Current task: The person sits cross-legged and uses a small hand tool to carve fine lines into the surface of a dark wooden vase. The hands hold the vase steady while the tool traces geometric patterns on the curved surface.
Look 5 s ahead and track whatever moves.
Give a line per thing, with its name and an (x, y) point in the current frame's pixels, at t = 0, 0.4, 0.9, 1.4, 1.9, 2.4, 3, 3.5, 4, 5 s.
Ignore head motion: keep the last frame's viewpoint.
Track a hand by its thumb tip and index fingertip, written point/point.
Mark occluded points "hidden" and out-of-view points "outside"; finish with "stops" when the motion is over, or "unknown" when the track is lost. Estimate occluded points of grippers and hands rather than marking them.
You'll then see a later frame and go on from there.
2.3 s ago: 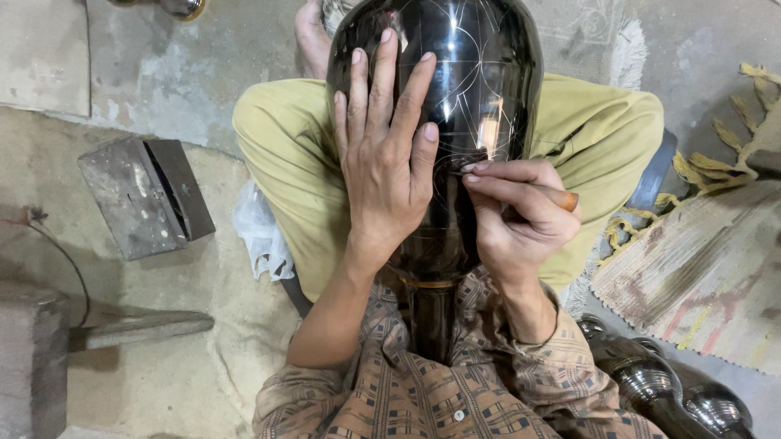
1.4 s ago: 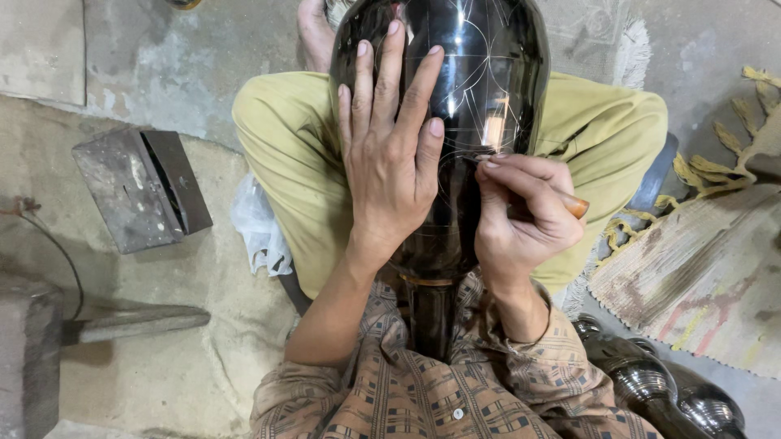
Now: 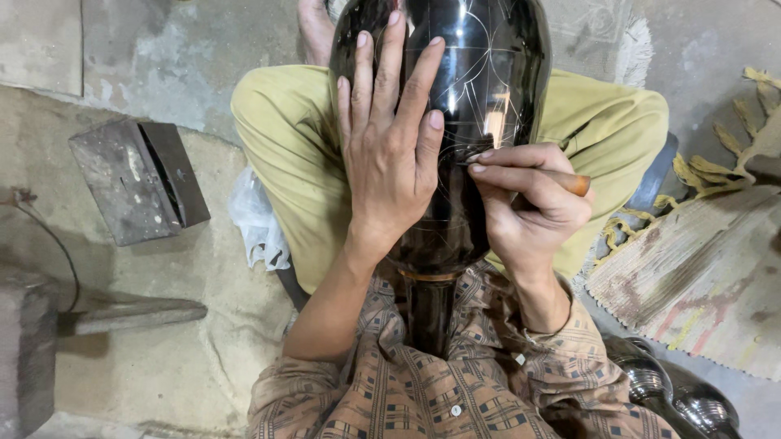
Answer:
large engraved dark wooden vase: (442, 116) (443, 116) (445, 118) (448, 119) (449, 119) (449, 119) (452, 120) (458, 131) (454, 129) (458, 122)
carving tool with orange wooden handle: (535, 174) (533, 177) (534, 178) (535, 178) (534, 180) (536, 184) (540, 191) (549, 192) (548, 196) (567, 129)
left hand: (433, 111)/(435, 47) (434, 111)/(433, 51) (435, 111)/(433, 49) (436, 110)/(434, 51) (435, 111)/(435, 51) (434, 112)/(434, 54) (436, 113)/(435, 52) (540, 199)/(540, 137) (418, 41)/outside (447, 89)/(436, 16)
right hand: (478, 169)/(481, 170) (484, 179)/(480, 182) (484, 184)/(479, 188) (491, 189)/(484, 191) (500, 192)/(486, 194) (504, 198)/(491, 204) (516, 207)/(499, 211) (510, 216)/(505, 215) (509, 207)/(506, 215) (509, 145)/(522, 143)

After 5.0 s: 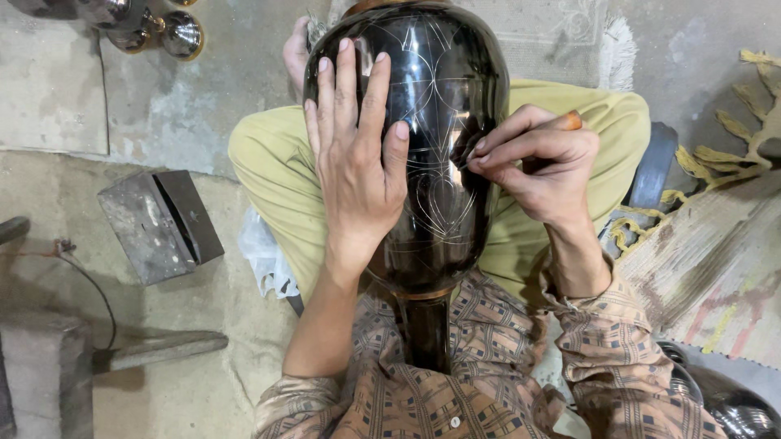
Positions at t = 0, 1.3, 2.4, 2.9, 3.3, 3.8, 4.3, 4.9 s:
carving tool with orange wooden handle: (527, 139) (535, 156) (535, 186) (533, 198) (535, 201) (532, 209) (528, 216) (524, 223)
right hand: (476, 160)/(484, 158) (476, 163)/(490, 166) (486, 181)/(497, 187) (484, 194)/(496, 202) (485, 185)/(497, 191) (484, 187)/(494, 198) (483, 202)/(492, 213) (478, 209)/(489, 220)

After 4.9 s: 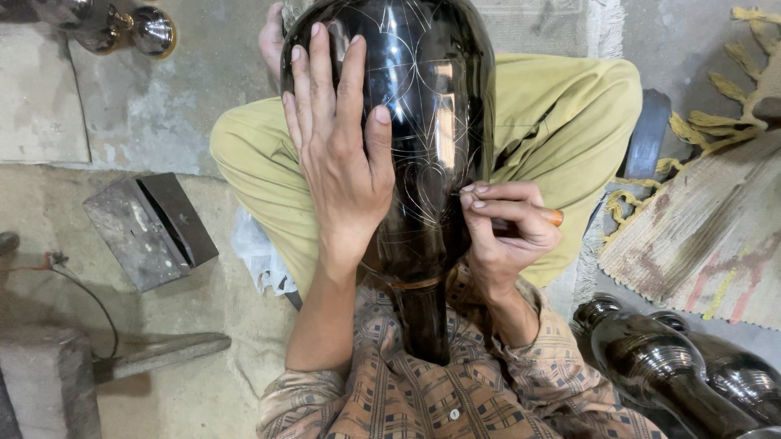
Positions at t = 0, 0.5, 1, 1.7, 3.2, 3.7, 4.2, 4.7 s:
carving tool with orange wooden handle: (512, 205) (508, 217) (499, 231) (560, 189) (520, 49) (513, 10) (516, 4) (527, 98)
left hand: (374, 104)/(356, 42) (374, 104)/(356, 47) (374, 104)/(354, 42) (375, 106)/(362, 45) (305, 190)/(275, 147) (314, 191)/(341, 161) (307, 172)/(322, 148) (359, 138)/(331, 71)
right hand: (465, 193)/(476, 205) (456, 200)/(466, 211) (443, 208)/(454, 221) (525, 181)/(544, 180) (495, 15)/(486, 41) (456, 9)/(469, 6) outside (475, 102)/(490, 50)

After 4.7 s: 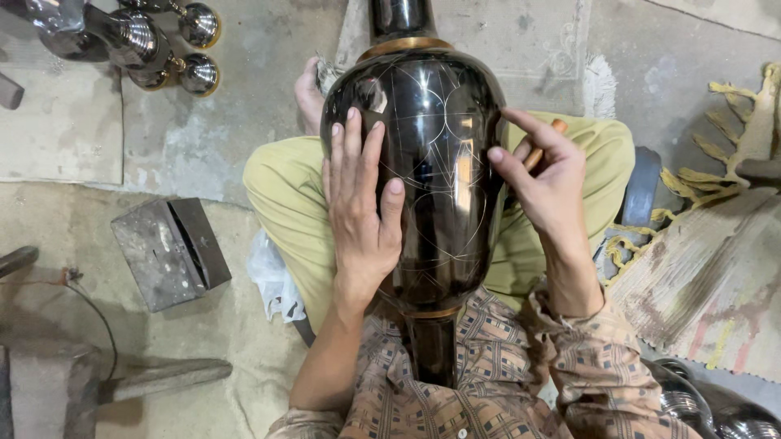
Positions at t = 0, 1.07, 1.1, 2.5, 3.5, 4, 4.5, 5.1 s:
carving tool with orange wooden handle: (537, 152) (522, 210) (522, 210) (515, 215) (508, 217) stops
left hand: (397, 173)/(377, 118) (399, 185)/(381, 133) (399, 185)/(380, 133) (399, 180)/(364, 128) stops
right hand: (491, 152)/(506, 111) (472, 204)/(485, 197) (473, 204)/(486, 197) (467, 204)/(475, 206) (461, 208)/(468, 212) (460, 213)/(465, 217) (463, 217)/(465, 222) (467, 223)/(468, 227)

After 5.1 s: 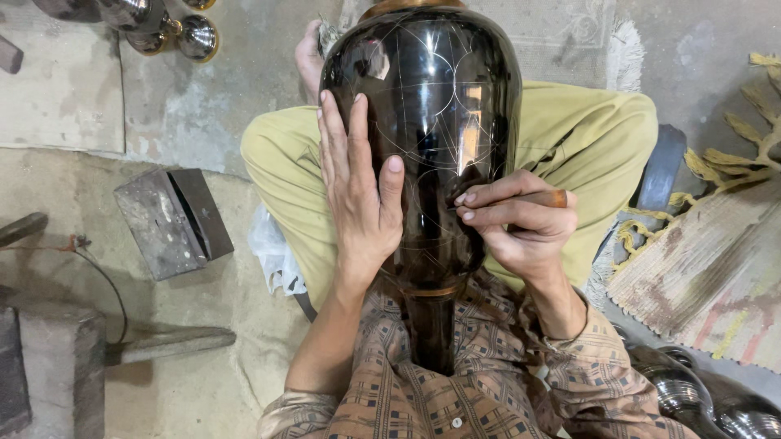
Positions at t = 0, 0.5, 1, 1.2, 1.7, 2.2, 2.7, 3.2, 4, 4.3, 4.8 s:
carving tool with orange wooden handle: (515, 200) (515, 202) (514, 206) (516, 211) (518, 219) (533, 159) (518, 135) (520, 133) (532, 144) (536, 157) (539, 176)
right hand: (470, 207)/(469, 212) (477, 210)/(471, 215) (477, 216)/(473, 223) (476, 217)/(474, 227) (477, 227)/(478, 236) (480, 174)/(488, 172) (468, 162)/(472, 141) (477, 157)/(477, 164) (489, 163)/(488, 170) (488, 168)/(493, 175) (488, 178)/(495, 186)

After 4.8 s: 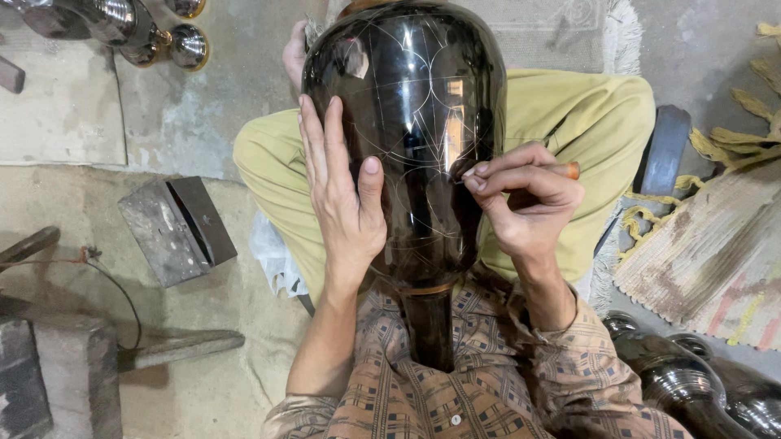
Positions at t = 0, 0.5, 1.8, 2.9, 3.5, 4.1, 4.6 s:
carving tool with orange wooden handle: (525, 174) (525, 184) (523, 202) (509, 239) (508, 188) (510, 200) (507, 202)
right hand: (473, 178)/(480, 187) (475, 181)/(483, 189) (471, 196)/(482, 207) (459, 232)/(468, 244) (458, 183)/(469, 178) (460, 185)/(469, 195) (455, 190)/(464, 198)

